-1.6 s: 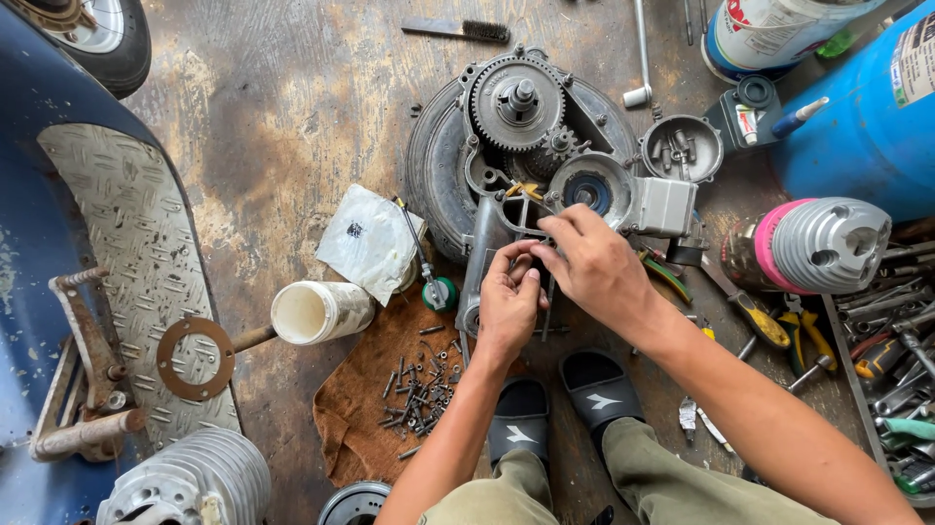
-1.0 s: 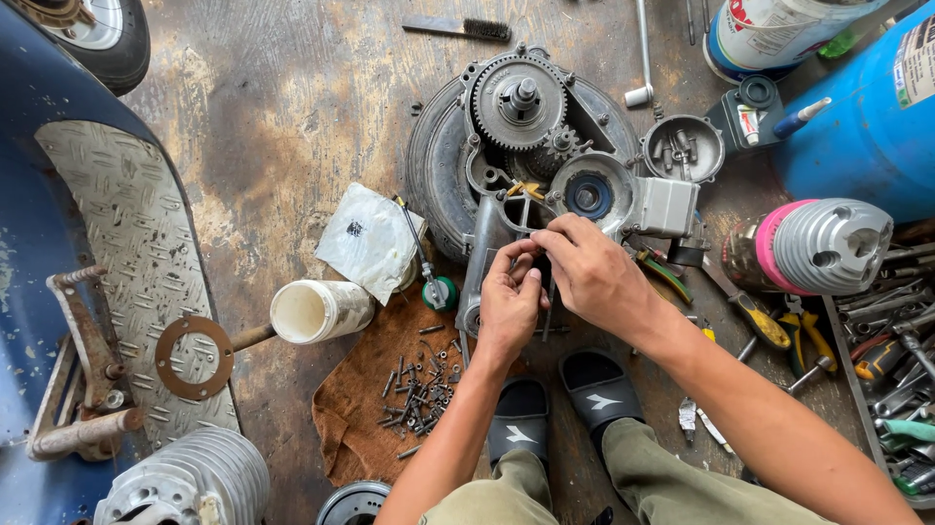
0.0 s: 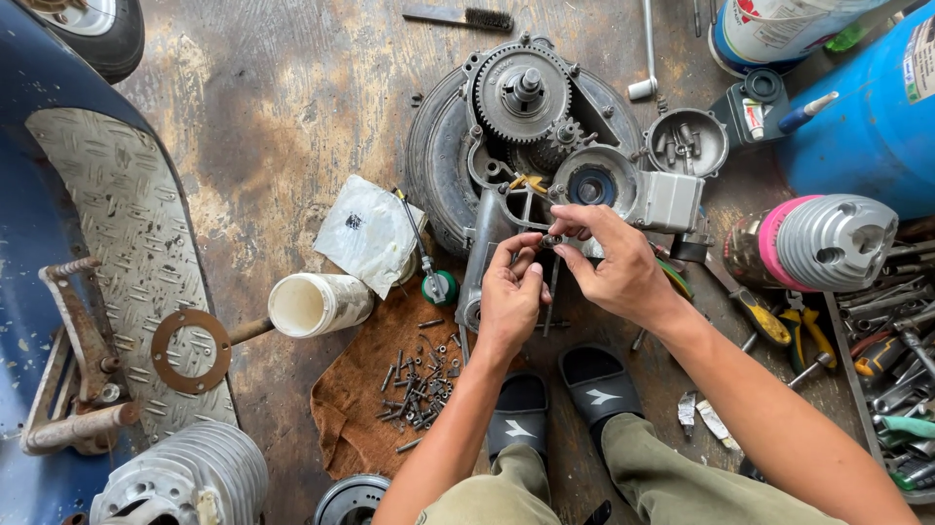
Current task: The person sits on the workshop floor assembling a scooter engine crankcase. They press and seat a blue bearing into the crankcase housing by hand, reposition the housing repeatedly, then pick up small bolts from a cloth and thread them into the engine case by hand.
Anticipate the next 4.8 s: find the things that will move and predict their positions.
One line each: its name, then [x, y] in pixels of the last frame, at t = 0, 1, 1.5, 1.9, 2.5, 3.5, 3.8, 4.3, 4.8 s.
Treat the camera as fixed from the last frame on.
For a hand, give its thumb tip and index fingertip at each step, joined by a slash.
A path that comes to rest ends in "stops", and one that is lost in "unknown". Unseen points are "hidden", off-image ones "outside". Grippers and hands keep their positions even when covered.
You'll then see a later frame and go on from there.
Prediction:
left hand: [535, 272]/[538, 238] [535, 272]/[538, 238] [534, 270]/[536, 238] [533, 271]/[535, 239] [533, 271]/[536, 237] [531, 270]/[534, 235] [543, 262]/[537, 231] [543, 233]/[540, 238] [535, 249]/[539, 226]
right hand: [556, 243]/[553, 208] [545, 241]/[551, 233] [540, 244]/[563, 235] [554, 248]/[557, 238] [546, 251]/[563, 239] [565, 260]/[566, 243] [578, 246]/[576, 244] [658, 198]/[646, 190] [651, 215]/[649, 191]

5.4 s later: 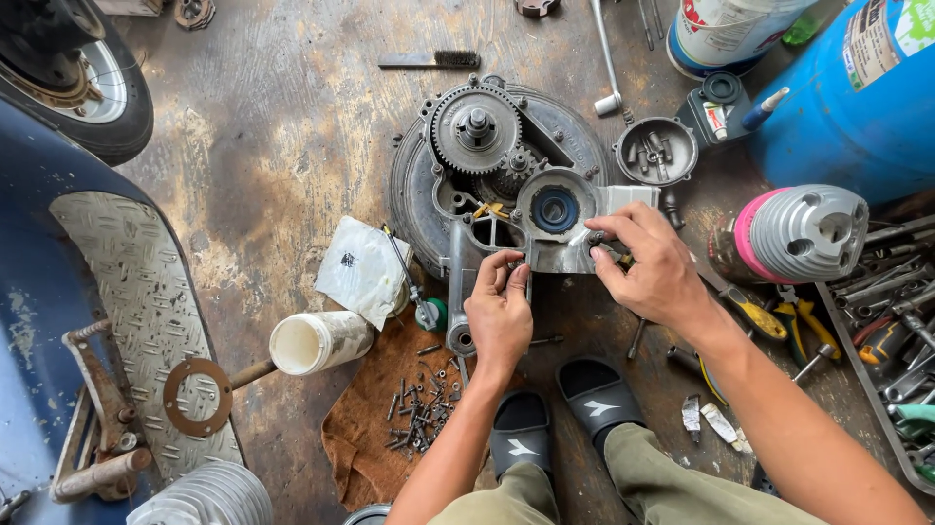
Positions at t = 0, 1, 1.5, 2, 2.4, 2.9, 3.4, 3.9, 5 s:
left hand: [524, 268]/[524, 258] [518, 296]/[504, 272] [517, 301]/[505, 277] [514, 301]/[505, 265] [523, 296]/[507, 252] [523, 271]/[515, 249] [482, 246]/[479, 233] [466, 236]/[453, 212] [465, 226]/[463, 201]
right hand: [594, 254]/[585, 226] [514, 269]/[533, 261] [513, 272]/[535, 270] [539, 251]/[569, 271] [584, 235]/[593, 254] [660, 204]/[642, 200] [595, 245]/[589, 228] [597, 249]/[598, 225] [615, 249]/[607, 243]

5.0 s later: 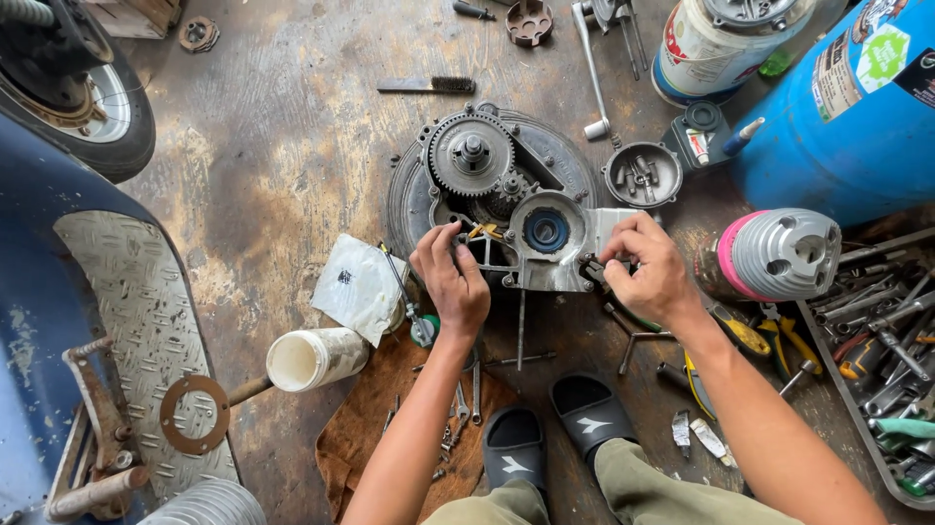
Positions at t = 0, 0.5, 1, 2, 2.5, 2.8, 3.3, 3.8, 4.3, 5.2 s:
right hand: [607, 268]/[599, 262] [595, 268]/[589, 249] [596, 215]/[593, 191] [583, 202]/[574, 188] [577, 195]/[583, 190] [575, 189]/[587, 187] [578, 159]/[575, 161] [633, 173]/[631, 208] [619, 195]/[604, 199] [623, 219]/[614, 200]

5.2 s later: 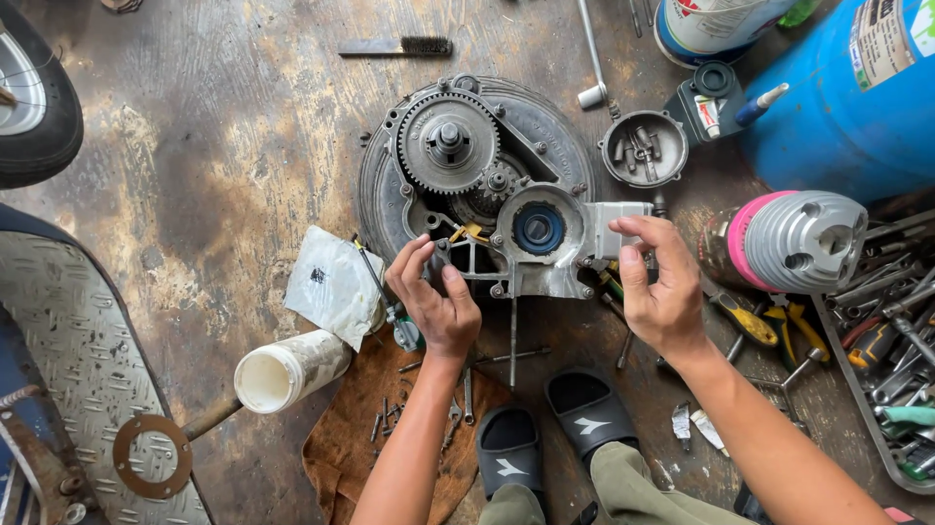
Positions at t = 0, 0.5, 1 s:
right hand: [627, 243]/[616, 219] [647, 247]/[632, 220] [713, 240]/[680, 242]

